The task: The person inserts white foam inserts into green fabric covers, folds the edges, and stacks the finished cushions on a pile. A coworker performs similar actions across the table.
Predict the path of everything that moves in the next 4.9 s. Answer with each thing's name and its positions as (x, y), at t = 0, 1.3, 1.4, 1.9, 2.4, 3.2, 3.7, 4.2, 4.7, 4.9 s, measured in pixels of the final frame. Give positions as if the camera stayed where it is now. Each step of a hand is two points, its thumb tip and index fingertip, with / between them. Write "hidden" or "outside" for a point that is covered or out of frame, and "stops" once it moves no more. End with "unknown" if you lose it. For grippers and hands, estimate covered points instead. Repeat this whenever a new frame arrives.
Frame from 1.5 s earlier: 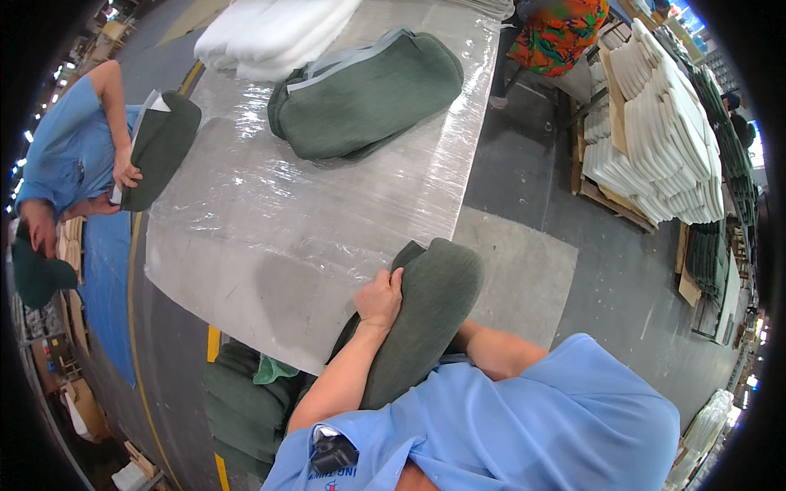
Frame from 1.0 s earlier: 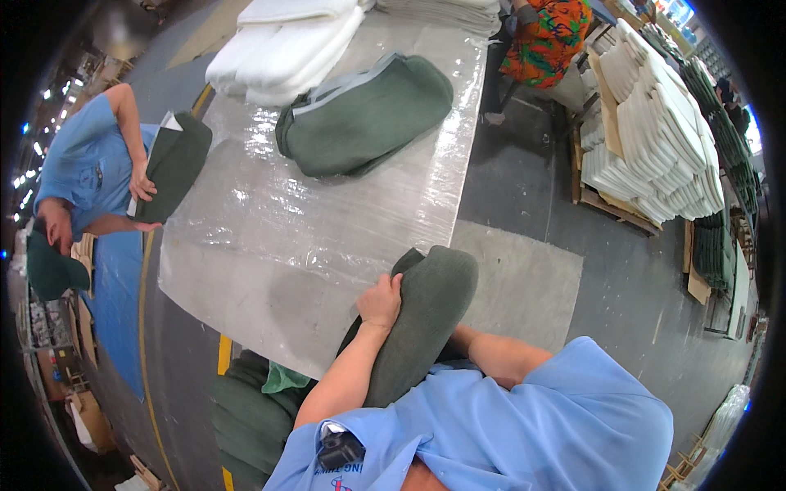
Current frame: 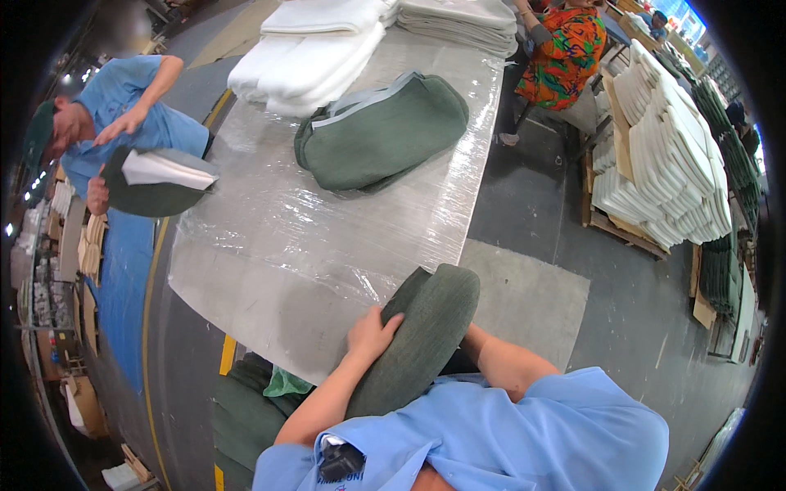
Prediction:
green cushion cover with foam insert: (415, 344) (357, 320) (352, 317) (373, 321) (382, 308) (401, 310) (394, 310) (402, 307) (398, 305) (405, 304)
left hand: (399, 316)/(381, 316) (311, 397)/(289, 373) (316, 395)/(289, 372) (344, 402)/(315, 381) (391, 406)/(364, 361) (403, 188)/(410, 181) (401, 201)/(400, 180) (413, 205)/(405, 182) (404, 203)/(401, 180) (409, 205)/(410, 188)
right hand: (444, 292)/(434, 296) (450, 228)/(426, 225) (454, 217)/(422, 220) (458, 213)/(427, 218) (405, 197)/(394, 187) (404, 239)/(398, 224) (412, 198)/(411, 196) (417, 202)/(417, 195) (414, 176)/(413, 179) (421, 186)/(420, 181)

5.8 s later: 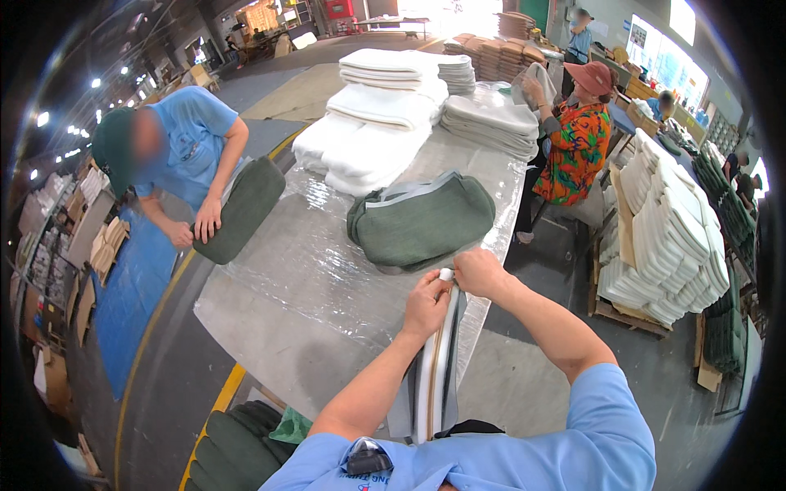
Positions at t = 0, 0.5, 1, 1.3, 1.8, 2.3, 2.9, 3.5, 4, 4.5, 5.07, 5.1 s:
green cushion cover with foam insert: (432, 365) (432, 365) (440, 363) (438, 364) (440, 362) (431, 361) (430, 358) (428, 351) (408, 355) (380, 361) (370, 377) (369, 373)
left hand: (444, 290)/(449, 283) (446, 291)/(449, 282) (453, 293)/(455, 270) (454, 295)/(457, 280) (451, 294)/(454, 281) (446, 281)/(448, 273) (447, 274)/(453, 273) (429, 276)/(435, 278) (372, 375)/(376, 369) (306, 418)/(320, 400) (283, 293)/(312, 290) (288, 290)/(317, 287)
right hand: (455, 272)/(461, 271) (454, 271)/(458, 267) (464, 273)/(472, 272) (461, 279)/(467, 279) (461, 270)/(466, 268) (457, 285)/(468, 285) (444, 289)/(453, 292) (451, 270)/(445, 277) (419, 260)/(422, 272) (444, 271)/(446, 285) (432, 412)/(427, 415) (426, 413)/(421, 417)

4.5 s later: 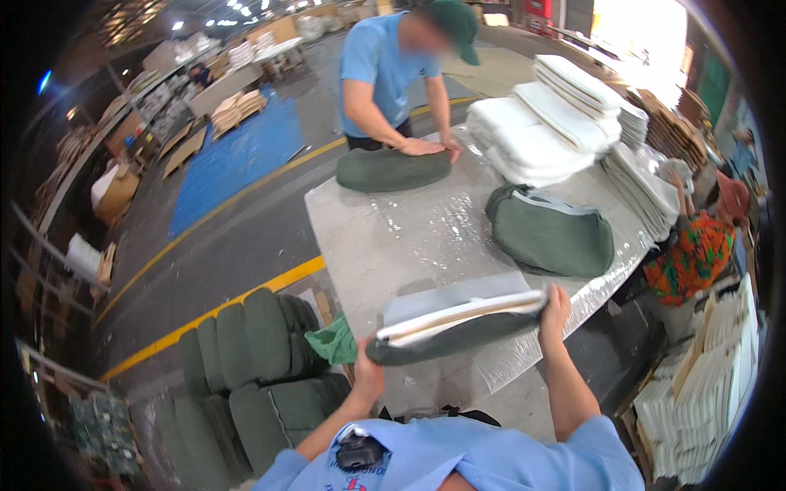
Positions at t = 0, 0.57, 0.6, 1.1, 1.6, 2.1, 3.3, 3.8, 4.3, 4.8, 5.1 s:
green cushion cover with foam insert: (457, 327) (442, 334) (445, 330) (468, 327) (476, 325) (473, 324) (472, 325) (468, 322) (476, 323) (468, 323) (467, 317)
left hand: (358, 337)/(380, 330) (413, 220)/(438, 233) (418, 220)/(444, 233) (458, 265)/(458, 251) (468, 276)/(466, 255) (460, 236)/(461, 240) (487, 206)/(498, 229) (459, 242)/(468, 237) (472, 214)/(471, 212) (474, 207)/(474, 205) (450, 207)/(453, 205)
right hand: (553, 285)/(547, 298) (471, 396)/(463, 397) (466, 393)/(458, 395) (469, 255)/(470, 241) (481, 236)/(474, 232) (479, 241)/(474, 238) (468, 249)/(468, 250) (486, 225)/(474, 228) (487, 203)/(468, 206) (488, 216)/(475, 209) (477, 237)/(471, 221)

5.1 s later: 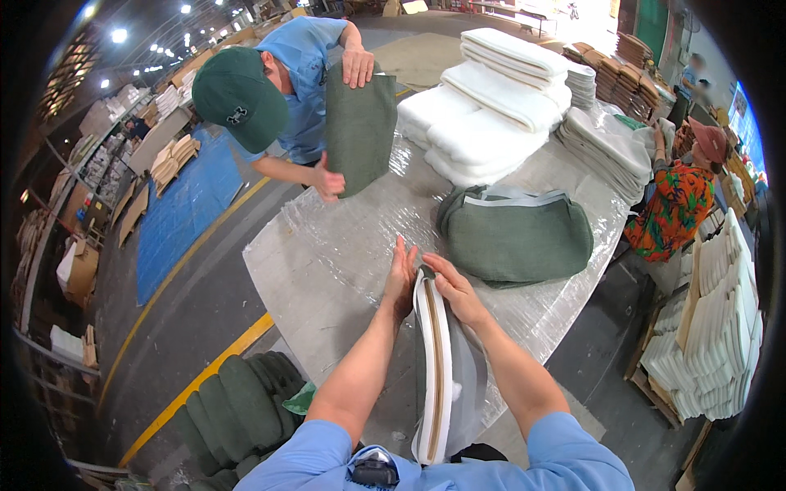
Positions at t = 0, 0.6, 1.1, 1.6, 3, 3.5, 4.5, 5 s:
green cushion cover with foam insert: (441, 365) (452, 368) (474, 380) (449, 387) (451, 430) (435, 434) (420, 430) (443, 400)
left hand: (394, 243)/(400, 235) (402, 252)/(410, 251) (399, 388)/(405, 392) (337, 376)/(360, 383) (434, 389)/(423, 392) (374, 484)/(380, 456) (391, 451)/(376, 425) (337, 418)/(366, 407)
right hand: (433, 277)/(422, 256) (441, 283)/(434, 285) (561, 305)/(552, 320) (560, 336)/(529, 349) (496, 363)/(493, 365) (500, 404)/(498, 391) (449, 446)/(432, 417) (538, 384)/(522, 360)

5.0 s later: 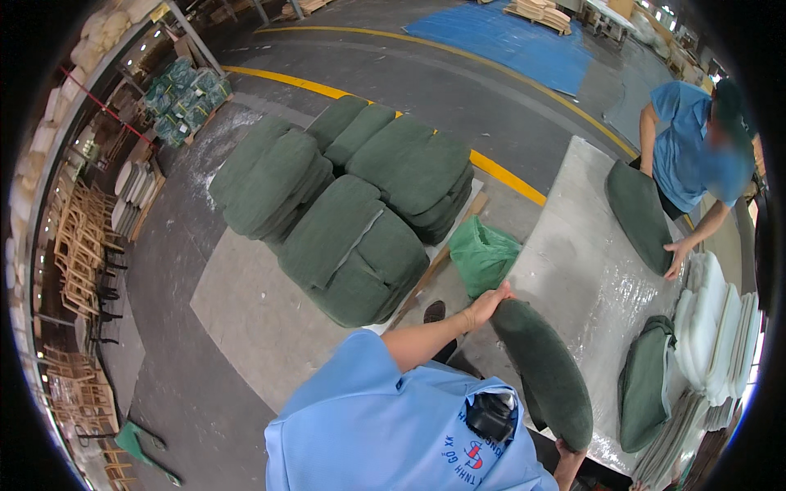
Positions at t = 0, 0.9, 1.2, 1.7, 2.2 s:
green cushion cover with foam insert: (544, 372) (537, 390) (435, 326) (368, 268) (370, 273)
left hand: (510, 281)/(519, 304) (376, 297)/(374, 299) (305, 258)/(306, 270) (299, 257)/(298, 259) (313, 291)/(308, 283)
right hand: (555, 444)/(571, 422) (540, 423)/(560, 413) (444, 375)/(463, 365) (373, 299)/(392, 302) (359, 306)/(386, 314)

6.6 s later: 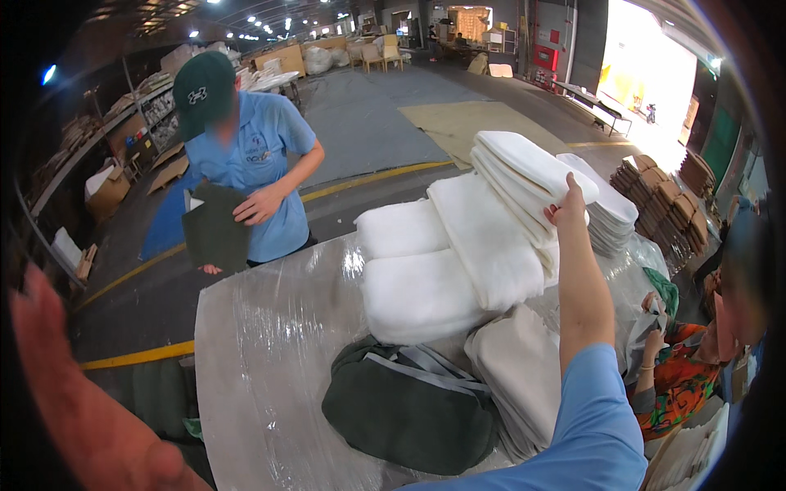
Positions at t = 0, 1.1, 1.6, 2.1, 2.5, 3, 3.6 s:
white foam insert: (537, 164) (323, 468) (296, 485) (291, 486) (291, 486) (291, 486) (308, 483)
right hand: (568, 167)/(565, 188) outside/(407, 474) outside/(395, 487) (306, 490)/(310, 467) outside/(309, 470) outside/(341, 473) (384, 486)/(392, 482)

